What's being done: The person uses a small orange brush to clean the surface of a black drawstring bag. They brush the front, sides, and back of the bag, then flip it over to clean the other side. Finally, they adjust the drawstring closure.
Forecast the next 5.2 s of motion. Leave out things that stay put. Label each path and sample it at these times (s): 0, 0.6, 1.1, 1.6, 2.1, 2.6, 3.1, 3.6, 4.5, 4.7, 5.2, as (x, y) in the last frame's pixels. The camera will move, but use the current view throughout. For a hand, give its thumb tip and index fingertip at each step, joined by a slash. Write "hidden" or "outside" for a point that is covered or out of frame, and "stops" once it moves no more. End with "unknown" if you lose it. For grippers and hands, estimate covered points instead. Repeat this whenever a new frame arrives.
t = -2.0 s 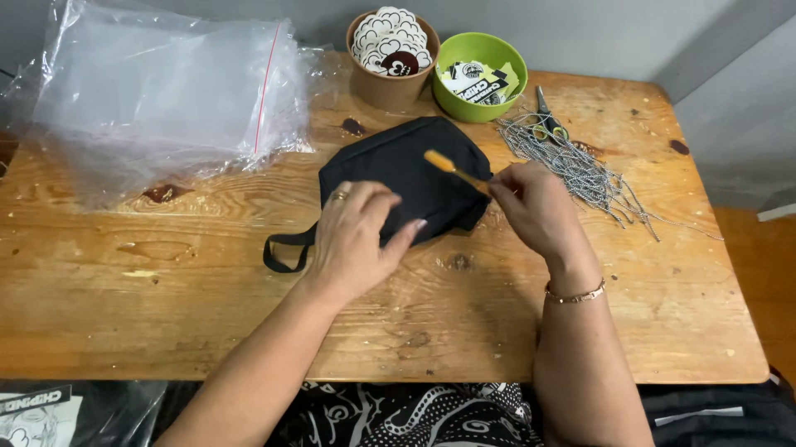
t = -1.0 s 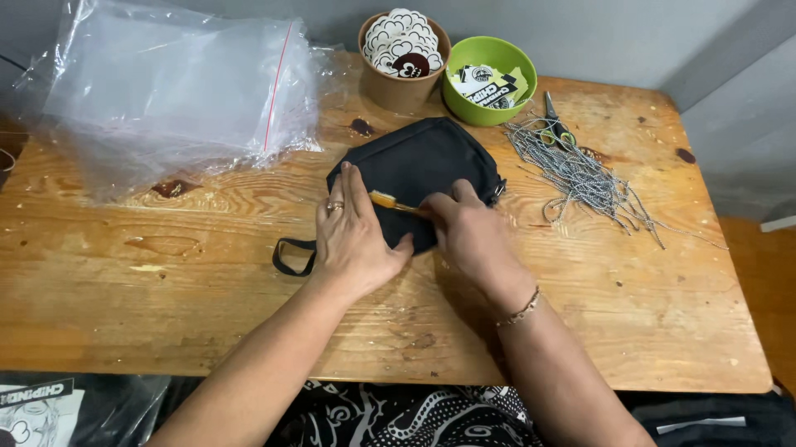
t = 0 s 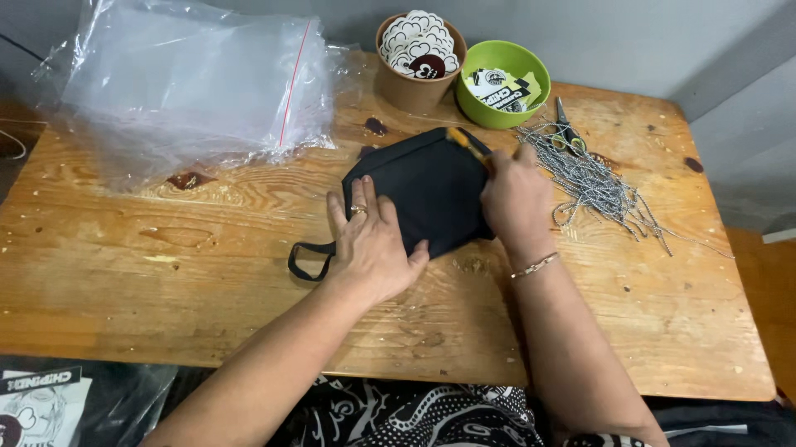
black fabric pouch with white print: (420, 195) (432, 197) (430, 202) (427, 213) (432, 208) (443, 207) (432, 201) (429, 200) (433, 201) (445, 202) (444, 203)
orange toothbrush: (486, 161) (423, 205) (509, 194) (435, 170) (412, 192) (435, 197) (438, 238) (475, 200) (464, 224) (507, 189) (520, 158)
left hand: (425, 248)/(381, 199) (428, 253)/(388, 204) (421, 260)/(378, 179) (423, 265)/(353, 164) (421, 260)/(353, 161) (433, 259)/(372, 179) (429, 255)/(357, 181) (429, 250)/(379, 190) (446, 244)/(407, 159) (443, 251)/(414, 167) (443, 254)/(411, 166)
right hand: (498, 175)/(489, 168) (438, 223)/(430, 209) (523, 209)/(518, 202) (445, 168)/(440, 163) (423, 196)/(409, 187) (446, 203)/(441, 196) (451, 249)/(445, 242) (486, 217)/(481, 210) (473, 222)/(467, 212) (521, 192)/(516, 181) (532, 167)/(530, 160)

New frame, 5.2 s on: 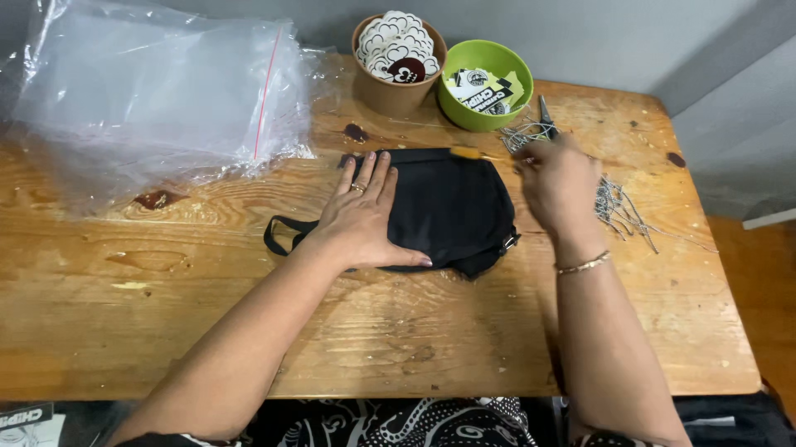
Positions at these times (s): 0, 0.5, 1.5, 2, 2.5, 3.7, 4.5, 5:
black fabric pouch with white print: (428, 210) (420, 214) (413, 215) (409, 214) stops
orange toothbrush: (504, 159) (464, 196) (476, 184) (460, 146) (495, 167) (421, 241) (448, 240) (411, 224)
left hand: (429, 263)/(392, 172) (417, 267)/(387, 175) (403, 276)/(367, 144) (404, 277)/(361, 133) (402, 279)/(363, 139) (395, 196)/(370, 148) (400, 194)/(380, 156) (381, 186)/(363, 135)
right hand: (515, 168)/(514, 161) (483, 194)/(471, 188) (498, 184)/(490, 179) (479, 151)/(475, 144) (516, 179)/(514, 173) (455, 244)/(440, 235) (460, 238)/(452, 229) (432, 221)/(419, 213)

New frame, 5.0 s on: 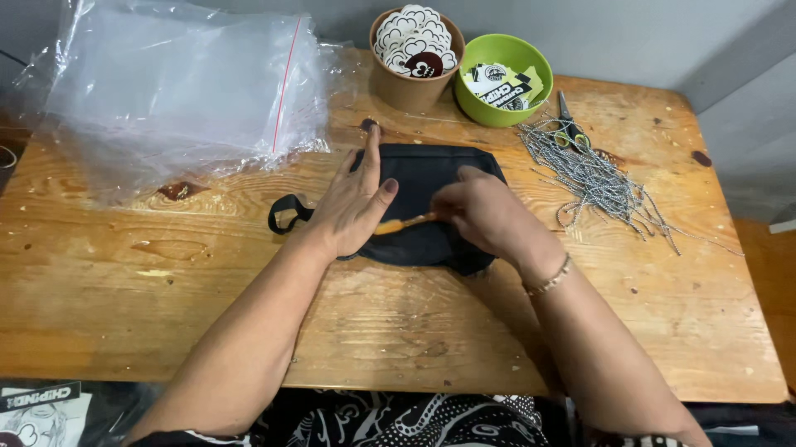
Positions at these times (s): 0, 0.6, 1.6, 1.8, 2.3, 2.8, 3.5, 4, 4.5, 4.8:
black fabric pouch with white print: (422, 205) (425, 203) (412, 205) (413, 206) (416, 199) (415, 204) (427, 231) (430, 233) (441, 244) (447, 248)
orange toothbrush: (427, 219) (467, 168) (501, 205) (519, 158) (534, 169) (543, 186) stops
left hand: (397, 181)/(379, 130) (426, 222)/(399, 148) (403, 246)/(385, 171) (402, 246)/(385, 171) (394, 186)/(378, 151) (359, 187)/(338, 165) (333, 221)/(358, 203) (383, 187)/(374, 174) (400, 197)/(401, 187) (388, 192)/(393, 191)
right hand: (446, 217)/(433, 208) (485, 172)/(480, 167) (518, 212)/(512, 196) (526, 164)/(527, 155) (542, 184)/(540, 173) (479, 195)/(487, 179) (542, 227)/(525, 214) (492, 190)/(487, 175) (449, 196)/(442, 170) (446, 195)/(444, 183)

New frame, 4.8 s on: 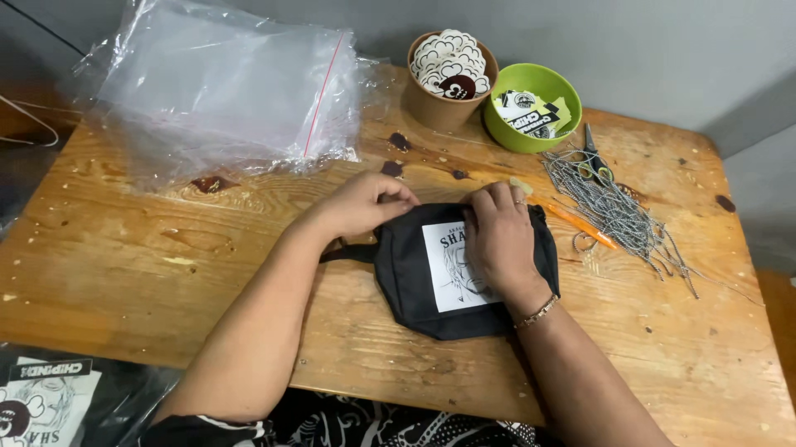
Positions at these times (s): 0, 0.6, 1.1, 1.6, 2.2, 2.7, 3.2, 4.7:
black fabric pouch with white print: (463, 268) (467, 267) (472, 264) (482, 266) (478, 276) (476, 276) (476, 273) (441, 268)
left hand: (411, 207)/(416, 207) (403, 209)/(416, 203) (406, 207)/(423, 172) (414, 195)/(406, 171) (416, 195)/(416, 176) (394, 216)/(413, 184) (405, 250)/(419, 167) (462, 207)/(462, 194)
right hand: (467, 215)/(466, 203) (472, 210)/(473, 202) (488, 208)/(486, 202) (417, 223)/(427, 197) (409, 219)/(415, 225) (396, 232)/(404, 232) (399, 223)/(406, 227) (488, 220)/(492, 188)

